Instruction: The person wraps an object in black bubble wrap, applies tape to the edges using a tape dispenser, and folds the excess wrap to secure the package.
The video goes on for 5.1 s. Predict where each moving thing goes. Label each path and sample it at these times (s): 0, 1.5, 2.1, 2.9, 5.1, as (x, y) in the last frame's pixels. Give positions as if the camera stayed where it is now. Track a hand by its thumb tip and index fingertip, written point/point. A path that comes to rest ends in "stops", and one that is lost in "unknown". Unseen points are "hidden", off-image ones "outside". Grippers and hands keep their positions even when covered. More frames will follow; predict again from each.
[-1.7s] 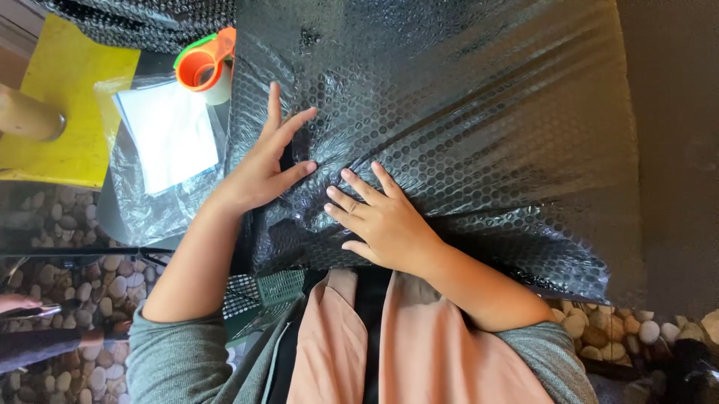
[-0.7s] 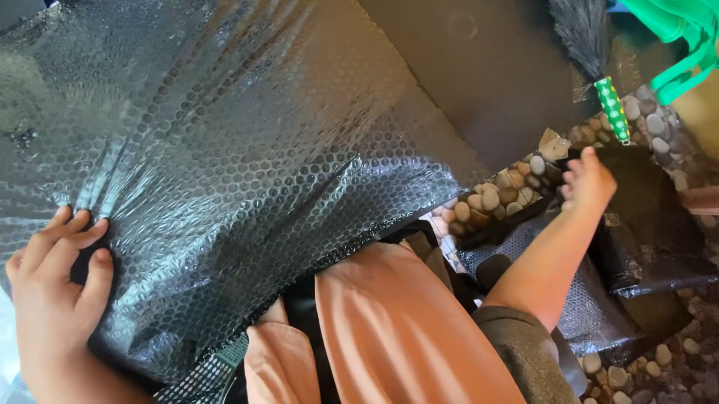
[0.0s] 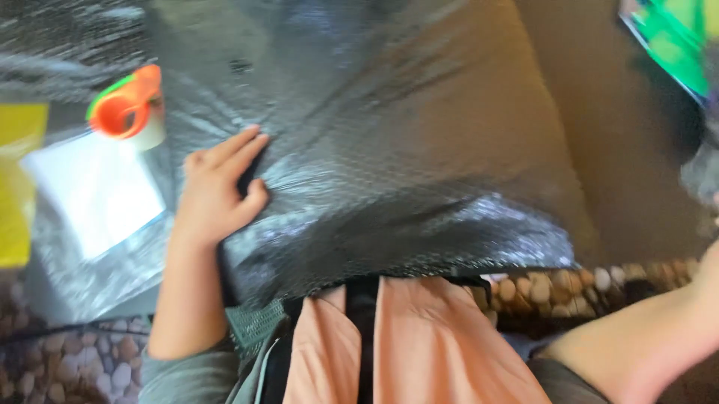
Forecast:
black bubble wrap package: (365, 112) (365, 112) (365, 112) (340, 154) (401, 84)
piece of clear tape: hidden (222, 96) (223, 88) (178, 43) (178, 43)
left hand: (259, 185)/(267, 140) (252, 175)/(254, 135) (249, 162)/(230, 91) (197, 276)/(151, 215) outside
right hand: (653, 95)/(655, 106) (227, 137)/(229, 96) (224, 154)/(235, 94) (528, 214)/(547, 158) (465, 297)/(477, 299)

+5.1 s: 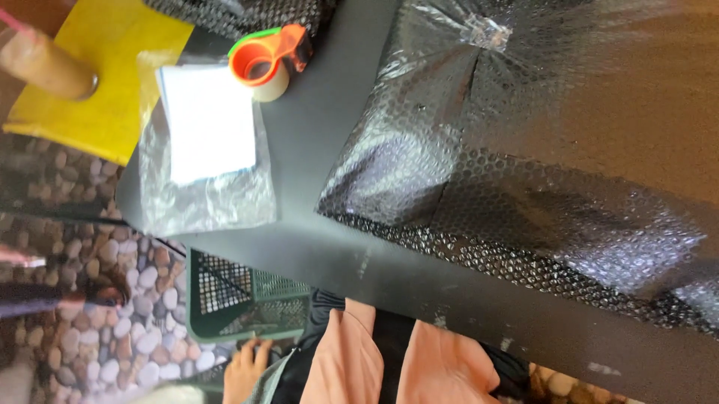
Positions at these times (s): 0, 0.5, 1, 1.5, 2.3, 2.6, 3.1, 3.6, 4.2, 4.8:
black bubble wrap package: (573, 118) (573, 118) (573, 118) (573, 118) (535, 96) (533, 97) (549, 102) (492, 147) stops
orange tape dispenser: (265, 62) (265, 62) (265, 62) (265, 62) (265, 62) (265, 62) (265, 62) (259, 20) (354, 215) (366, 274)

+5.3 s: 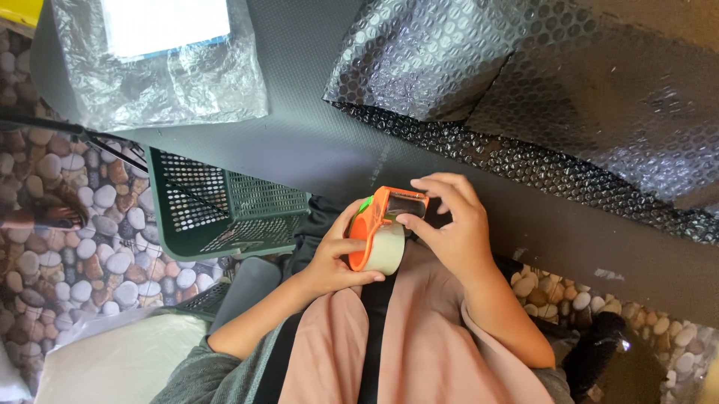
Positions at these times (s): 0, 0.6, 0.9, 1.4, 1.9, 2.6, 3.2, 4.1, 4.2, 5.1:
orange tape dispenser: (382, 230) (379, 221) (375, 220) (392, 240) (406, 263) (413, 249) (410, 252) (460, 256) (510, 268) (596, 288)
piece of clear tape: hidden hidden hidden hidden (463, 226) (464, 220) (447, 225) (704, 305) outside outside
left hand: (387, 278)/(381, 248) (383, 261)/(379, 240) (374, 255)/(371, 242) (382, 282)/(371, 271) (376, 304)/(370, 290) (384, 305)/(387, 278) (378, 283)/(374, 278) (389, 287)/(377, 273) (417, 284)/(400, 271) (479, 300)/(476, 288)
right hand: (402, 217)/(415, 181) (402, 202)/(410, 210) (405, 204)/(413, 211) (430, 225)/(446, 227) (475, 216)/(492, 213) (468, 216)/(488, 213) (444, 207)/(463, 208) (706, 314)/(692, 333) outside/(709, 362) outside

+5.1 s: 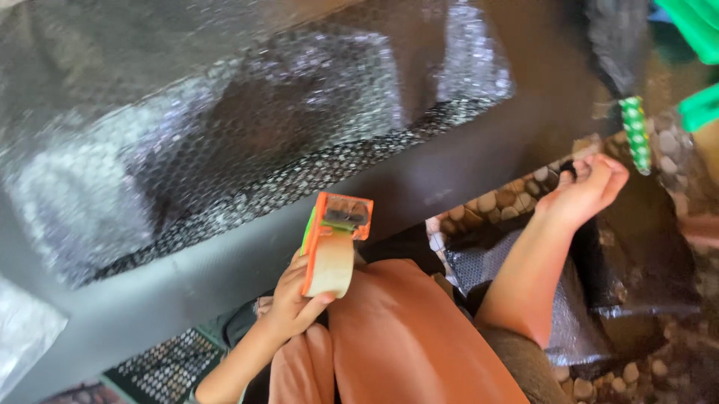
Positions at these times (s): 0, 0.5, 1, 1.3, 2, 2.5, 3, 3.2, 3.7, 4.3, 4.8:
orange tape dispenser: (334, 241) (319, 252) (313, 249) (307, 248) (311, 261) (324, 279) (305, 281) (306, 250) (335, 250) (326, 234) (323, 243)
piece of clear tape: hidden hidden hidden hidden (367, 236) (367, 233) (407, 209) (540, 138) (557, 141) (565, 131) (565, 131)
left hand: (330, 294)/(333, 281) (337, 300)/(329, 290) (333, 296)/(320, 287) (321, 293)/(311, 288) (324, 306)/(309, 300) (320, 320)/(310, 318) (309, 341)/(347, 275) (303, 300)/(290, 301) (332, 296)/(313, 293) (334, 283)/(331, 243) (347, 290)/(330, 284)
right hand: (591, 165)/(601, 168) (326, 229)/(323, 215) (322, 228)/(330, 232) (320, 242)/(337, 235) (370, 228)/(387, 222) (355, 219)/(374, 204) (407, 195)/(426, 195) (549, 146)/(555, 165) (560, 145)/(561, 160) (595, 163)/(607, 162) (334, 219)/(339, 219)

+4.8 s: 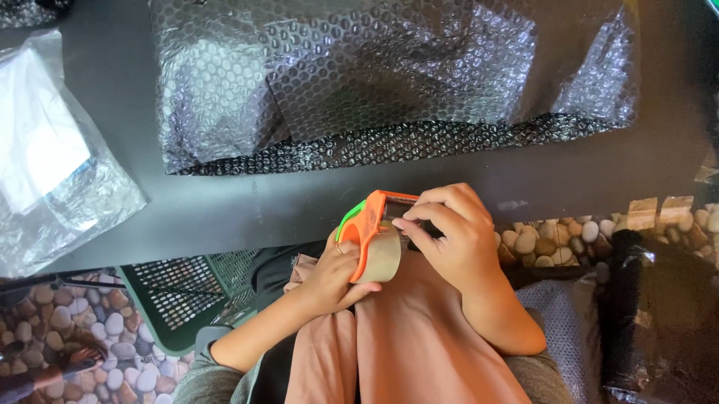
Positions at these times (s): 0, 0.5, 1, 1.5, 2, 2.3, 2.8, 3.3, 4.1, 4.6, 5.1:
orange tape dispenser: (372, 236) (368, 225) (386, 245) (386, 259) (374, 238) (390, 244) (391, 240) (389, 221) (376, 222) (409, 239) (408, 243)
piece of clear tape: hidden hidden (430, 241) (434, 230) (571, 181) (613, 205) (597, 198) (622, 198) stops
piece of clear tape: hidden hidden hidden hidden hidden hidden hidden hidden hidden (465, 249) (481, 231)
left hand: (382, 288)/(366, 277) (365, 270)/(352, 263) (386, 301)/(361, 283) (378, 305)/(351, 289) (373, 286)/(358, 281) (383, 291)/(371, 277) (383, 287)/(370, 275) (390, 273)/(376, 261) (380, 269)/(360, 262) (407, 296)/(381, 274) (405, 292)/(380, 276)
right hand: (400, 216)/(405, 217) (403, 209)/(413, 207) (447, 238)/(463, 242) (430, 215)/(456, 208) (544, 193)/(561, 206) (611, 207)/(610, 225) (600, 198)/(587, 209) (486, 213)/(517, 184) (421, 219)/(435, 224) (476, 246)/(501, 260) (495, 224)/(514, 232)

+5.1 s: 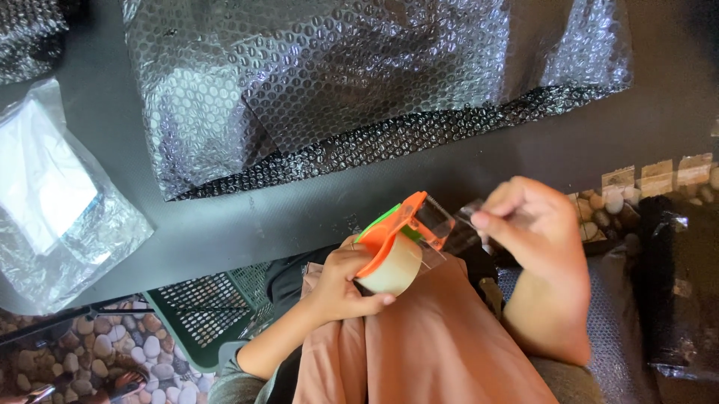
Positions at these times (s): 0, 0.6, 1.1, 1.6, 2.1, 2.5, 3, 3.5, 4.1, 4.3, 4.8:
orange tape dispenser: (395, 246) (387, 253) (391, 255) (393, 249) (394, 249) (400, 258) (396, 263) (388, 242) stops
piece of clear tape: (463, 227) (435, 216) (442, 226) (442, 219) (444, 219) (448, 228) (434, 217) (569, 184) (576, 180) (562, 178) (565, 181)
left hand: (395, 296)/(372, 282) (378, 294)/(362, 290) (391, 300)/(373, 290) (394, 294)/(379, 283) (396, 291)/(379, 281) (396, 297)/(381, 287) (395, 305)/(378, 294) (385, 287)/(369, 277) stops
right hand: (476, 218)/(496, 224) (430, 202)/(449, 205) (436, 215)/(456, 222) (438, 214)/(456, 224) (445, 218)/(461, 224) (440, 219)/(462, 223) (438, 207)/(454, 219) (570, 187)/(573, 203) (582, 188)/(590, 205) (563, 185)/(572, 201) (578, 184)/(567, 202)

